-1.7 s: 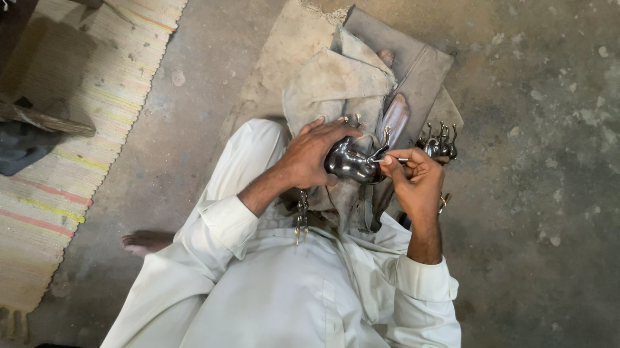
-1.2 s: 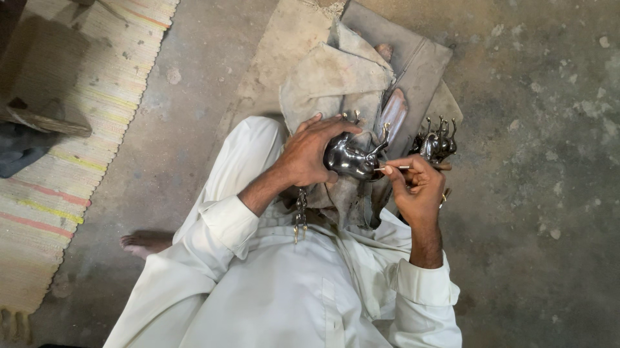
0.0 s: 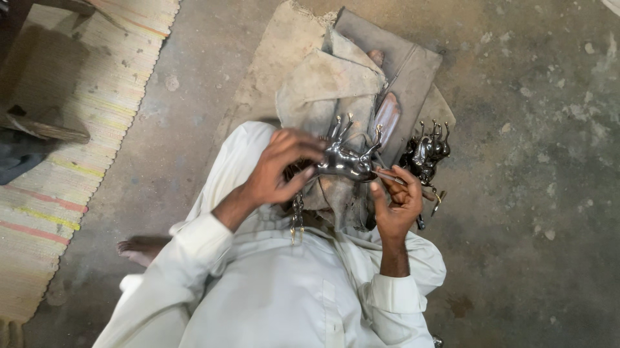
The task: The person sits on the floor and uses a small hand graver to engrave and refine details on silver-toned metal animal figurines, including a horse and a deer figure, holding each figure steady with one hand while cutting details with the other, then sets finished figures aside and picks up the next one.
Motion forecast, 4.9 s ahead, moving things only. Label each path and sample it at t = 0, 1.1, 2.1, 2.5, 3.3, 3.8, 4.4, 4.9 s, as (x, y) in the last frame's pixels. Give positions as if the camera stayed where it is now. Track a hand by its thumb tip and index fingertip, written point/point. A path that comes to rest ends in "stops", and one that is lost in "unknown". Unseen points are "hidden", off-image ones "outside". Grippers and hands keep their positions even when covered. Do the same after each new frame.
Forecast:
silver metal deer figurine with twisted horns: (336, 161) (323, 165) (321, 166) (321, 164) (324, 167) (324, 165) (340, 147) (353, 148)
small hand graver with wooden handle: (399, 181) (397, 183) (402, 185) (406, 189) (404, 185) (405, 188) (402, 152) (398, 152)
left hand: (306, 179)/(319, 162) (291, 132)/(296, 149) (280, 131)/(290, 152) (285, 129)/(294, 150) (292, 139)/(297, 158) (294, 124)/(299, 148) (320, 76)/(327, 101) (350, 136)/(336, 76)
right hand: (374, 184)/(395, 168) (377, 180)/(390, 168) (379, 176)/(383, 174) (375, 184)/(378, 180) (379, 179)/(383, 175) (378, 181)/(381, 175) (363, 166)/(408, 137) (362, 163)/(401, 131)

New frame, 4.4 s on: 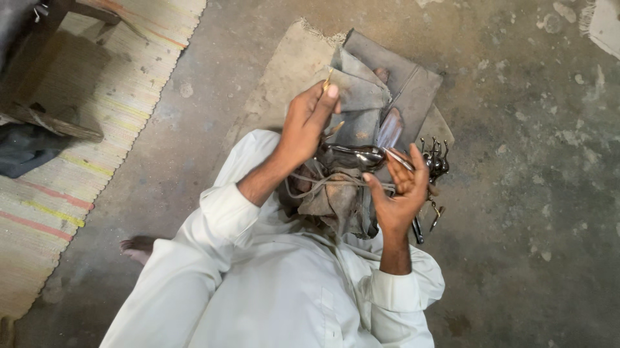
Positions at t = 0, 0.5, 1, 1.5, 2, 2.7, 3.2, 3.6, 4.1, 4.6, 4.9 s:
silver metal deer figurine with twisted horns: (347, 155) (360, 155) (330, 116) (226, 87) (214, 93) (205, 104) (235, 115) (332, 160) (330, 165) (326, 162) (327, 161)
small hand graver with wooden handle: (405, 163) (401, 163) (426, 153) (366, 177) (367, 180) (366, 181) (372, 177) (416, 197) (401, 182) (396, 169) (397, 169)
left hand: (332, 86)/(336, 111) (357, 144)/(346, 88) (297, 76)/(292, 50) (238, 77)/(219, 25) (233, 87)/(213, 51) (211, 103)/(185, 97) (208, 86)/(197, 52) (320, 125)/(322, 98) (314, 136)/(317, 109) (309, 128)/(312, 107) (309, 124)/(312, 107)
right hand: (367, 175)/(411, 149) (365, 173)/(403, 144) (395, 155)/(434, 135) (343, 176)/(362, 157) (344, 178)/(361, 161) (343, 178)/(357, 162) (362, 172)/(367, 157) (406, 184)/(414, 178) (381, 174)/(385, 169) (378, 162)/(381, 159) (376, 164)/(379, 161)

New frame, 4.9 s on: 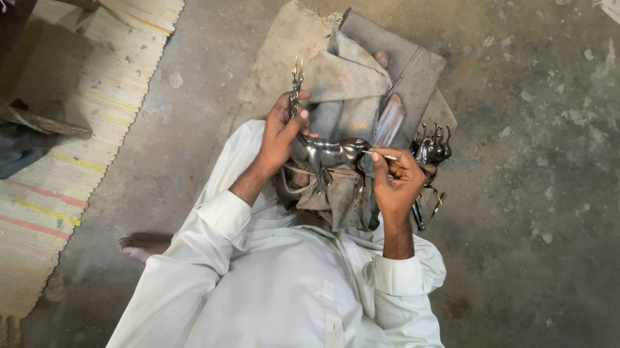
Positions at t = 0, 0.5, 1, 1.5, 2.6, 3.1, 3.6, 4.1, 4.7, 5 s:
silver metal deer figurine with twisted horns: (325, 153) (324, 152) (325, 151) (325, 150) (327, 151) (325, 151) (325, 150) (326, 150) (329, 153) (341, 153)
small hand graver with wooden handle: (397, 159) (396, 164) (393, 174) (392, 175) (397, 155) (393, 166) (390, 174) (391, 170) (389, 179) (432, 164)
left hand: (305, 115)/(308, 96) (306, 113)/(308, 96) (307, 112)/(309, 96) (307, 112)/(309, 95) (307, 113)/(310, 96) (307, 112)/(309, 96) (306, 111)/(309, 96) (307, 110)/(309, 94) (302, 114)/(303, 111) (305, 145)/(298, 137)
right hand: (376, 154)/(378, 151) (372, 160)/(375, 156) (371, 161)/(375, 159) (367, 165)/(369, 164) (376, 148)/(378, 144) (371, 157)/(374, 155) (367, 164)/(370, 160) (367, 169)/(366, 164) (363, 177)/(379, 164) (403, 162)/(422, 148)

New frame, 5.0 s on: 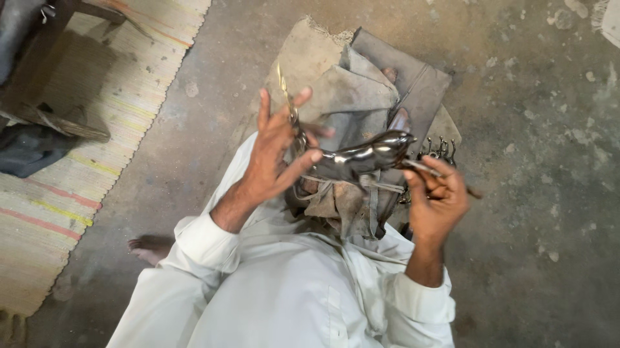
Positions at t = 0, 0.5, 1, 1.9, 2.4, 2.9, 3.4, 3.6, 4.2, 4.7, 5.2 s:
silver metal deer figurine with twisted horns: (351, 160) (348, 169) stops
small hand graver with wooden handle: (438, 175) (425, 156) (407, 163) (403, 160) (402, 153) (402, 164) (401, 165) (400, 166) (402, 164) (405, 165) (405, 160)
left hand: (316, 152)/(310, 144) (320, 184)/(308, 170) (321, 186)/(302, 167) stops
right hand: (409, 172)/(429, 159) (402, 152)/(417, 140) (391, 152)/(393, 150) (382, 151)/(383, 150) (380, 151)/(381, 149) (379, 162)/(380, 161) (379, 170)/(378, 167) (379, 171)/(379, 169) (382, 174)/(380, 173) (386, 178)/(386, 177) (386, 153)/(389, 148)

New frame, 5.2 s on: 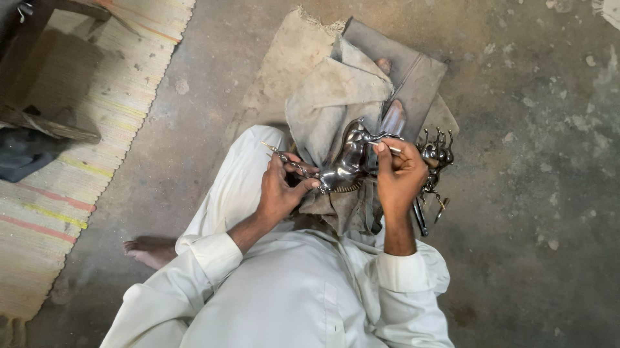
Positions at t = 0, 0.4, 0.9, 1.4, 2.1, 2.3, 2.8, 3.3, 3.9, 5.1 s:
small hand graver with wooden handle: (400, 153) (398, 152) (395, 149) (396, 159) (394, 159) (393, 158) (392, 167) (359, 173) (357, 170) (373, 170)
left hand: (317, 181)/(296, 163) (318, 180)/(298, 163) (319, 181)/(298, 163) (319, 180)/(298, 163) (320, 180)/(299, 162) (319, 181)/(299, 162) (311, 180)/(292, 154) (356, 308)/(377, 293) outside outside
right hand: (382, 146)/(384, 141) (380, 143)/(383, 139) (375, 147)/(377, 142) (374, 158)/(374, 155) (375, 168)/(374, 163) (374, 169)/(373, 166) (364, 174)/(362, 167) (338, 175)/(340, 169) (342, 178)/(339, 175) (351, 175)/(352, 168)

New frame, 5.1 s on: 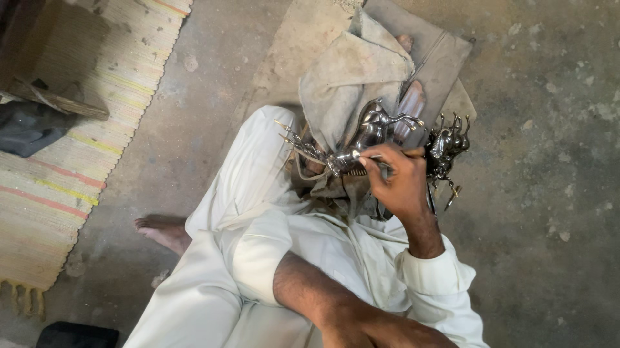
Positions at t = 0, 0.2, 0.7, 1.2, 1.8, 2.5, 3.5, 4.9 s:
small hand graver with wooden handle: (387, 155) (405, 161) (422, 184) (419, 176) (409, 160) (411, 161) (400, 178) (405, 160)
left hand: outside outside (316, 172)/(329, 148) (324, 195)/(336, 172) (341, 194)/(328, 191) stops
right hand: (363, 159)/(365, 152) (383, 160)/(384, 155) (413, 178)/(414, 176) (406, 166)/(409, 163) (390, 151)/(392, 147) (385, 157)/(387, 155) (379, 170)/(382, 167) (385, 153)/(388, 149)

